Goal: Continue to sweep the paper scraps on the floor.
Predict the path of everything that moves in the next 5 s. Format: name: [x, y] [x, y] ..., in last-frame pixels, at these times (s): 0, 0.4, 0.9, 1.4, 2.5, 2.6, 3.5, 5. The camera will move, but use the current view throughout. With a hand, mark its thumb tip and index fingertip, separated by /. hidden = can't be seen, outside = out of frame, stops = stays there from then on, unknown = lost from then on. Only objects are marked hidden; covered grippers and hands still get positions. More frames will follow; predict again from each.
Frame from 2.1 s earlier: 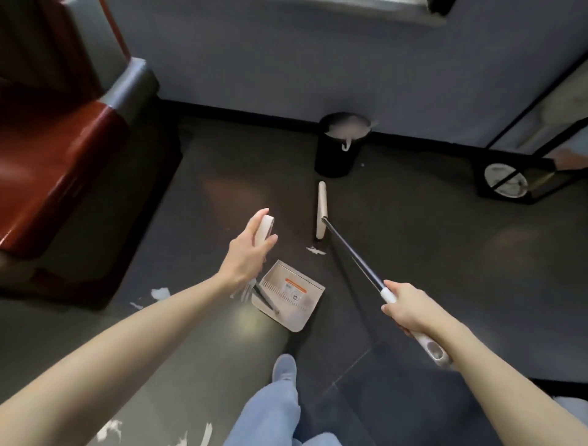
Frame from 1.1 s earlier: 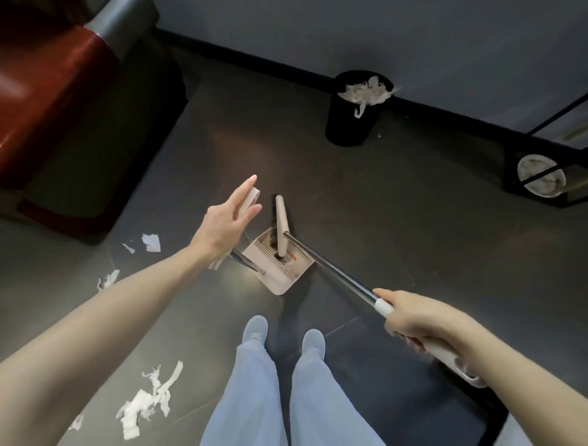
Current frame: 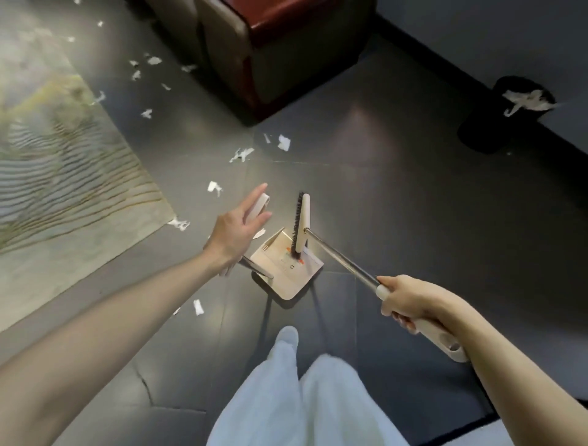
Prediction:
long-handled broom: [310, 234] [227, 306] [140, 349] [82, 377] [99, 281] [124, 252] [57, 249] outside
beige long-handled dustpan: [286, 266] [198, 382] outside outside [15, 373] [41, 338] [42, 287] outside
left hand: [270, 209]/[266, 179] [138, 335]/[129, 300] outside outside outside outside outside outside
right hand: [387, 306]/[373, 289] [306, 368]/[295, 349] [213, 422]/[212, 401] outside/[159, 426] [178, 360]/[180, 322] [200, 321]/[197, 292] [145, 298]/[139, 273] outside

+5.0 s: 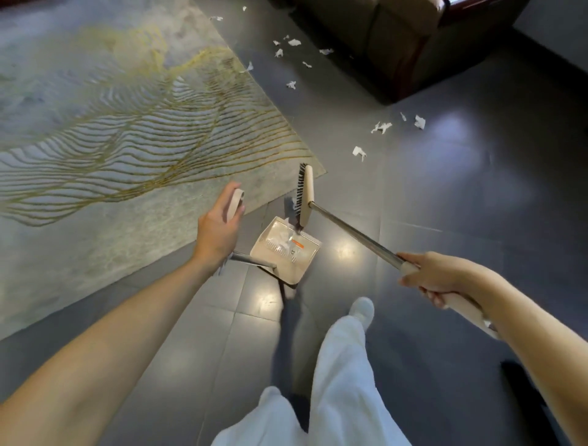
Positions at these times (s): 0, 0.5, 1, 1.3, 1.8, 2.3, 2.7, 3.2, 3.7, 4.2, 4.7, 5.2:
long-handled broom: [313, 207] [308, 326] [278, 350] [222, 386] [279, 241] [297, 177] [301, 154] [401, 75] [420, 82] [455, 41] [491, 16] [458, 34]
beige long-handled dustpan: [285, 251] [237, 397] [233, 434] [220, 430] [240, 305] [275, 206] [286, 168] [374, 101] [418, 80] [447, 44] [462, 24] [463, 26]
ragged white paper scrap: [299, 197] [299, 197] [299, 197] [299, 197] [298, 195] [294, 183] hidden hidden hidden hidden hidden hidden
left hand: [242, 204]/[241, 186] [161, 344]/[160, 316] [166, 380]/[165, 354] [159, 369]/[162, 345] [189, 255]/[190, 236] [244, 151]/[243, 138] [260, 125]/[259, 113] [346, 61]/[345, 54] [392, 35]/[390, 29] [426, 7]/[427, 1] outside outside
right hand: [401, 280]/[392, 253] [397, 431]/[385, 393] outside/[338, 411] outside/[309, 440] [358, 323]/[344, 289] [356, 223]/[345, 217] [391, 208]/[374, 190] [446, 123]/[434, 114] [488, 112]/[459, 108] [526, 78]/[502, 70] [552, 34]/[532, 34] [526, 55]/[500, 55]

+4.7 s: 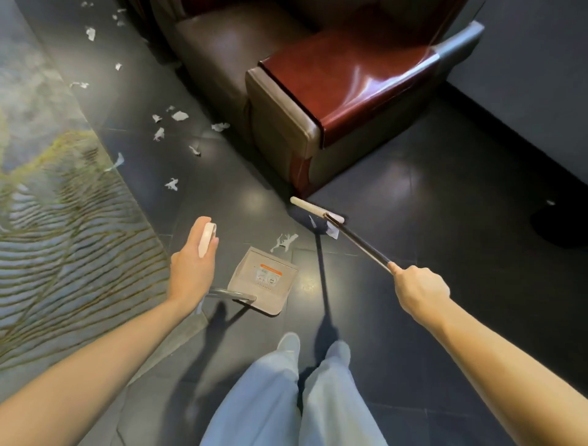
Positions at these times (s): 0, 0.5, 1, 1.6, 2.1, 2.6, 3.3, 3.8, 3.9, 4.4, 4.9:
long-handled broom: [329, 219] [290, 237] [292, 213] [250, 204] [166, 110] [129, 65] [100, 47] [142, 27] [143, 35] [105, 41] [102, 5]
beige long-handled dustpan: [263, 280] [276, 263] [288, 260] [267, 229] [160, 165] [121, 114] [107, 78] [111, 53] [109, 51] [100, 51] [79, 44]
left hand: [214, 238]/[215, 226] [225, 225]/[223, 209] [222, 229]/[216, 215] [194, 209]/[186, 196] [85, 146]/[68, 137] [48, 107]/[32, 99] [46, 70]/[36, 61] [70, 26]/[64, 17] [68, 22]/[63, 14] [66, 23]/[61, 16] [25, 25]/[16, 20]
right hand: [411, 281]/[389, 253] [383, 295]/[357, 264] [411, 251]/[370, 229] [374, 221]/[328, 208] [245, 120]/[232, 116] [188, 74]/[181, 75] [189, 41]/[168, 45] [191, 43]/[186, 40] [188, 51]/[184, 49] [175, 33]/[165, 39] [150, 9]/[149, 18]

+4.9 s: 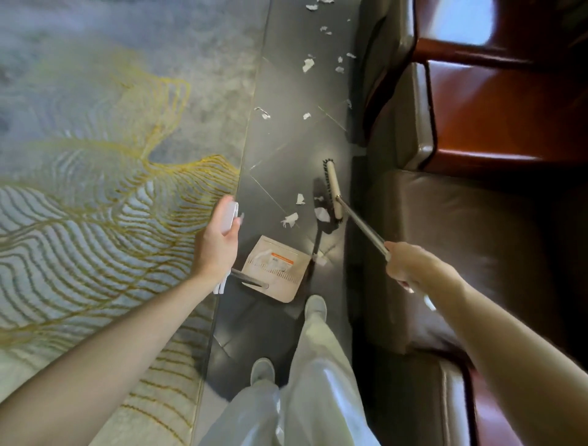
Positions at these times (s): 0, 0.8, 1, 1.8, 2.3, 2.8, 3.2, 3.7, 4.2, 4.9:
long-handled broom: [340, 201] [288, 169] [270, 158] [188, 208] [252, 185] [246, 222] [308, 208] [279, 224] [306, 117] [311, 5]
beige long-handled dustpan: [276, 269] [280, 194] [261, 204] [187, 234] [213, 240] [233, 240] [255, 246] [264, 237] [268, 143] [272, 23]
oval white paper scrap: [322, 214] [300, 214] [277, 220] [277, 220] [277, 220] hidden hidden hidden hidden hidden
left hand: [234, 217]/[230, 197] [241, 153]/[235, 139] [212, 175]/[206, 159] [124, 196]/[113, 181] [171, 199]/[168, 178] [204, 191]/[203, 170] [241, 196]/[246, 178] [261, 183]/[266, 165] [233, 91]/[233, 77] outside
right hand: [397, 268]/[384, 253] [383, 209]/[355, 194] [368, 202]/[342, 185] [288, 223]/[264, 214] [333, 230]/[314, 207] [336, 285]/[313, 262] [386, 302]/[366, 259] [365, 309]/[341, 274] [373, 170]/[360, 159] [353, 37]/[351, 38]

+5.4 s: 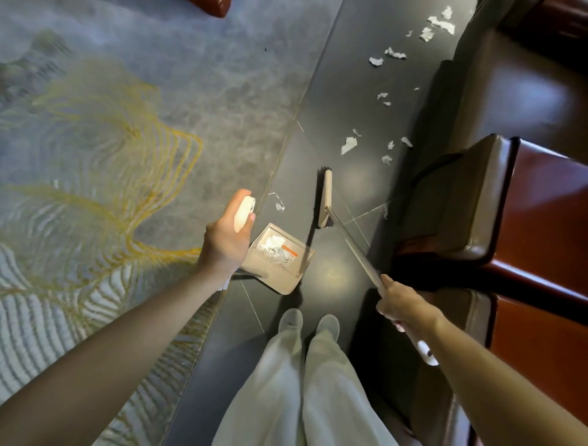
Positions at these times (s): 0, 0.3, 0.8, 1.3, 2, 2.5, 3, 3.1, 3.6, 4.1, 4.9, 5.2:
long-handled broom: [330, 211] [305, 242] [298, 190] [273, 240] [425, 180] [401, 169] [466, 85] [471, 72] [421, 62] [412, 30] outside outside
beige long-handled dustpan: [277, 258] [280, 268] [274, 266] [265, 261] [357, 207] [398, 172] [398, 116] [392, 102] [382, 57] [397, 38] outside outside
left hand: [248, 213]/[249, 194] [251, 213]/[249, 196] [226, 219]/[221, 200] [218, 206]/[214, 187] [333, 153]/[340, 138] [388, 113]/[394, 101] [373, 52]/[380, 41] [370, 41]/[379, 32] outside outside outside outside
right hand: [387, 301]/[384, 276] [372, 331]/[368, 297] [384, 262]/[367, 228] [386, 296]/[363, 275] [481, 275]/[468, 243] [476, 262]/[461, 232] [505, 159]/[499, 137] [501, 137]/[497, 122] [456, 115]/[448, 109] [489, 95]/[465, 77] [525, 1]/[512, 6] [503, 11]/[485, 12]

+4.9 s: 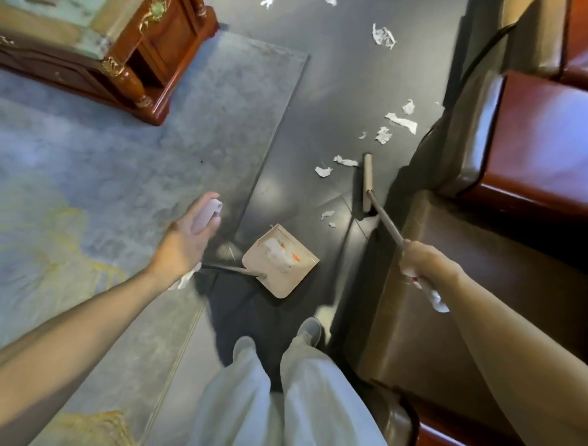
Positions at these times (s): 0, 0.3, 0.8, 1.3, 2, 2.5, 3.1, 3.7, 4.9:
long-handled broom: [371, 195] [332, 217] [269, 225] [232, 189] [343, 88] [351, 39] outside [436, 6] outside
beige long-handled dustpan: [280, 261] [259, 268] [223, 258] [211, 222] [306, 110] [333, 71] [363, 19] [380, 3] [335, 25]
folded white paper scrap: [323, 171] [323, 171] [323, 171] [323, 171] [326, 105] hidden hidden hidden hidden
left hand: [220, 215]/[222, 199] [169, 222]/[173, 206] [169, 205]/[169, 191] [170, 172]/[173, 155] [276, 57]/[276, 45] [302, 25]/[304, 13] outside outside outside
right hand: [413, 268]/[407, 248] [377, 290]/[368, 261] [305, 301]/[303, 279] [311, 277]/[295, 232] [388, 154]/[384, 127] [425, 88]/[407, 76] [460, 13]/[459, 6] [461, 50]/[459, 42] [430, 4]/[418, 6]

